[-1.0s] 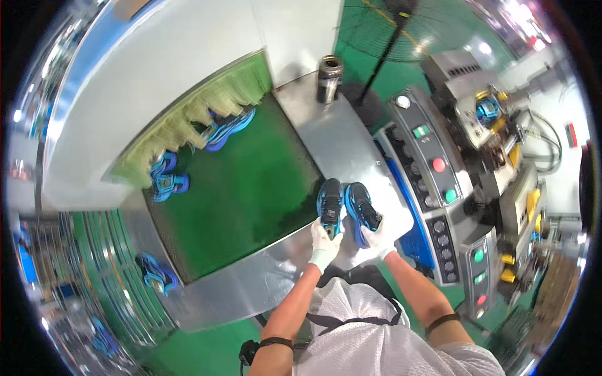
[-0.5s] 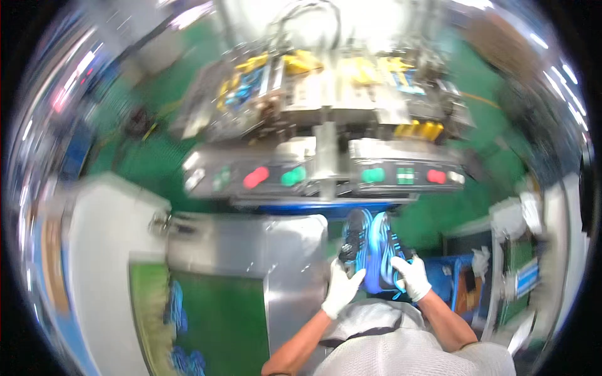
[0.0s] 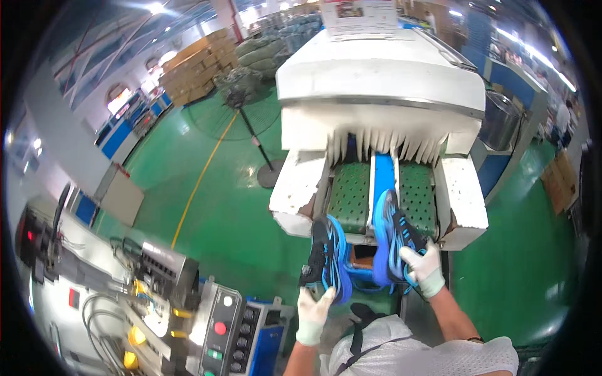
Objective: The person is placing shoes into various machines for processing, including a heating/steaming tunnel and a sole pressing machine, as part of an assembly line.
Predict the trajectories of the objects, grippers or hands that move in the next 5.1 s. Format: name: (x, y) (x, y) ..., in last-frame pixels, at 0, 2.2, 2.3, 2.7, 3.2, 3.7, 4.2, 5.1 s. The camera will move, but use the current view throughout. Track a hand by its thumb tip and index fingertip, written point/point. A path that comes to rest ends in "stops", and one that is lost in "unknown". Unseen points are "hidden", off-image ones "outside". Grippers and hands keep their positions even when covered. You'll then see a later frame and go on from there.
black and blue sneaker: (328, 258) hidden hidden (355, 153) (355, 153) (355, 153) hidden hidden
black and blue sneaker: (395, 240) hidden hidden (416, 160) (416, 160) hidden hidden hidden
black and blue sneaker: hidden outside outside outside (225, 317) (215, 304) (170, 298) (157, 289)
black and blue sneaker: (156, 302) (156, 302) (156, 302) (156, 302) (156, 302) (163, 300) outside outside
left hand: (335, 291)/(322, 281) outside outside outside (176, 308)/(168, 309) (166, 306)/(163, 305) outside outside
right hand: (403, 252)/(410, 238) outside outside outside (251, 322)/(248, 307) (240, 311)/(241, 296) (176, 297)/(179, 287) (247, 351)/(219, 346)

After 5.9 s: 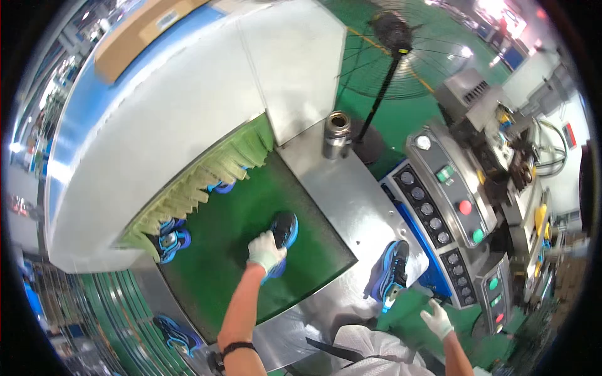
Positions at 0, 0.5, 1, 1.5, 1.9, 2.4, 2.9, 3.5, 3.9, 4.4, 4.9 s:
black and blue sneaker: (390, 273) (390, 273) (390, 273) (390, 273) (390, 273) (390, 273) (390, 273) (390, 273) (391, 266) (447, 353) outside
black and blue sneaker: (279, 242) (431, 303) (517, 260) (530, 265) (524, 254) (481, 145) (459, 145) (495, 137) stops
black and blue sneaker: (505, 134) (505, 134) (505, 134) (468, 135) (478, 140) (423, 228) (357, 278) (366, 260) (359, 263) (452, 331) outside
left hand: (284, 250)/(270, 240) (415, 307)/(423, 283) (491, 174)/(486, 150) (463, 139)/(458, 122) (465, 128)/(458, 128) (388, 238)/(377, 225) (366, 296)/(354, 282) (375, 285)/(353, 267) (358, 286)/(341, 266) (426, 343)/(431, 331) outside
right hand: (421, 315)/(431, 302) (436, 298)/(409, 290) (509, 289)/(505, 263) (525, 288)/(517, 261) (522, 274)/(515, 254) (485, 139)/(485, 139) (469, 132)/(469, 134) (434, 248)/(449, 224) (385, 273)/(398, 263) (445, 358)/(444, 353) outside

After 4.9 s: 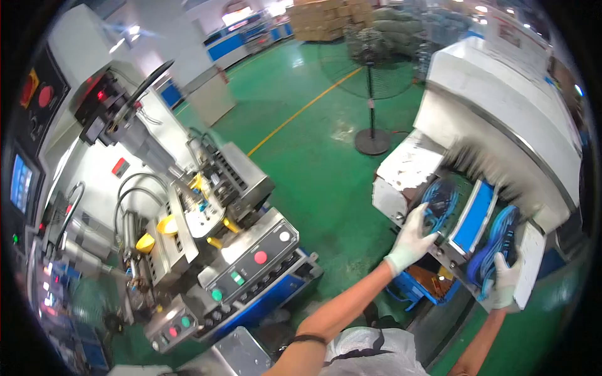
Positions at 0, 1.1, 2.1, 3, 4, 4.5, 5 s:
black and blue sneaker: (198, 198) (198, 198) (198, 198) (198, 198) (198, 198) (198, 198) (214, 215)
black and blue sneaker: (496, 249) (502, 212) stops
black and blue sneaker: (436, 207) (455, 167) stops
black and blue sneaker: outside outside outside outside outside (261, 335) (290, 309)
left hand: (430, 235)/(421, 207) outside outside outside outside (206, 252)/(199, 237) (201, 198)/(201, 196)
right hand: (497, 255)/(510, 243) (340, 332)/(347, 325) (312, 311)/(319, 308) (276, 309)/(276, 305) outside/(201, 368) (279, 349)/(283, 337) (304, 333)/(312, 326)

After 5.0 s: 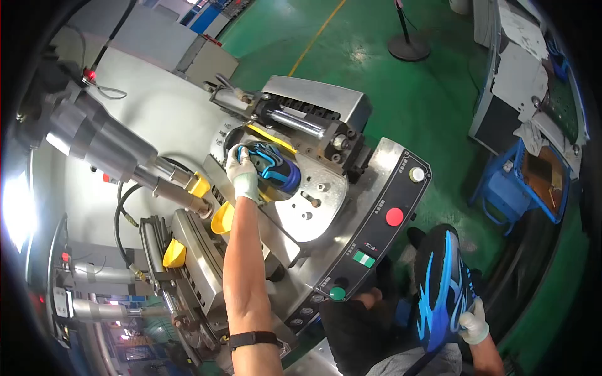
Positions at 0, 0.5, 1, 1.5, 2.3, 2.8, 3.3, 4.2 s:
black and blue sneaker: (271, 166) (312, 364) (338, 356) (336, 369) hidden hidden hidden hidden
black and blue sneaker: (444, 287) (281, 183) (270, 157) (233, 165) stops
left hand: (244, 147)/(243, 143) (293, 372)/(292, 367) (335, 372)/(338, 364) (335, 368)/(336, 361) outside (364, 364)/(361, 356) outside outside
right hand: (463, 316)/(457, 296) (307, 183)/(321, 179) (275, 161)/(284, 145) (332, 297)/(317, 274) (563, 274)/(572, 260) unknown

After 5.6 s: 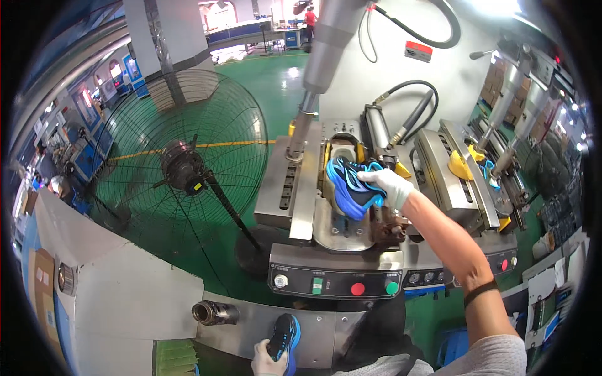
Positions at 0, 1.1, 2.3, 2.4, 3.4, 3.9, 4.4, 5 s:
black and blue sneaker: (283, 343) hidden (552, 308) (558, 301) stops
black and blue sneaker: (356, 186) (359, 152) stops
black and blue sneaker: hidden hidden hidden hidden outside outside (462, 331) (484, 328)
left hand: (286, 353)/(270, 342) (283, 348)/(273, 338) (400, 346)/(402, 338) (400, 346)/(401, 337) outside outside (418, 343)/(431, 329) (471, 191)/(462, 175)
right hand: (358, 174)/(356, 177) (362, 314)/(373, 281) (541, 309)/(541, 319) (537, 310)/(539, 318) (365, 329)/(360, 316) (344, 356)/(340, 340) (403, 349)/(408, 333) (464, 351)/(453, 341)

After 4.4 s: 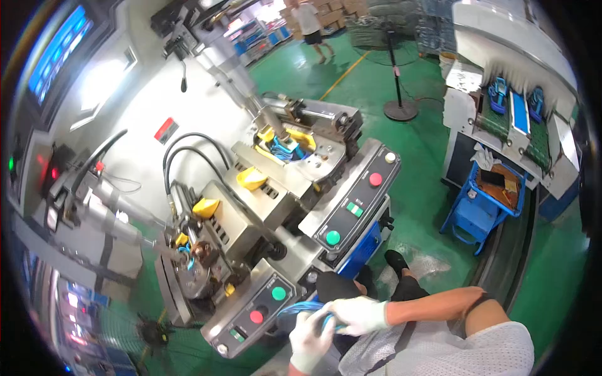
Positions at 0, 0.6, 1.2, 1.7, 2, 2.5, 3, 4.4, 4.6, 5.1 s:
black and blue sneaker: (286, 148) (286, 148) (301, 156) (312, 181) (343, 302) (333, 312) (347, 321) hidden hidden hidden
black and blue sneaker: (306, 317) (416, 238) (410, 233) (377, 179) (303, 146) (293, 152) (289, 146) (289, 146) (289, 146) hidden
left hand: (332, 323)/(325, 309) (287, 163)/(272, 160) (284, 141)/(280, 139) (294, 200)/(295, 193) (340, 315)/(340, 308) (339, 330)/(341, 323) (346, 318)/(347, 309) (381, 301)/(377, 291) (333, 335)/(330, 331) outside
right hand: (339, 329)/(333, 314) (427, 267)/(416, 262) (422, 267)/(414, 256) (398, 203)/(400, 186) (312, 142)/(322, 140) (296, 157)/(304, 148) (334, 260)/(334, 227) unknown

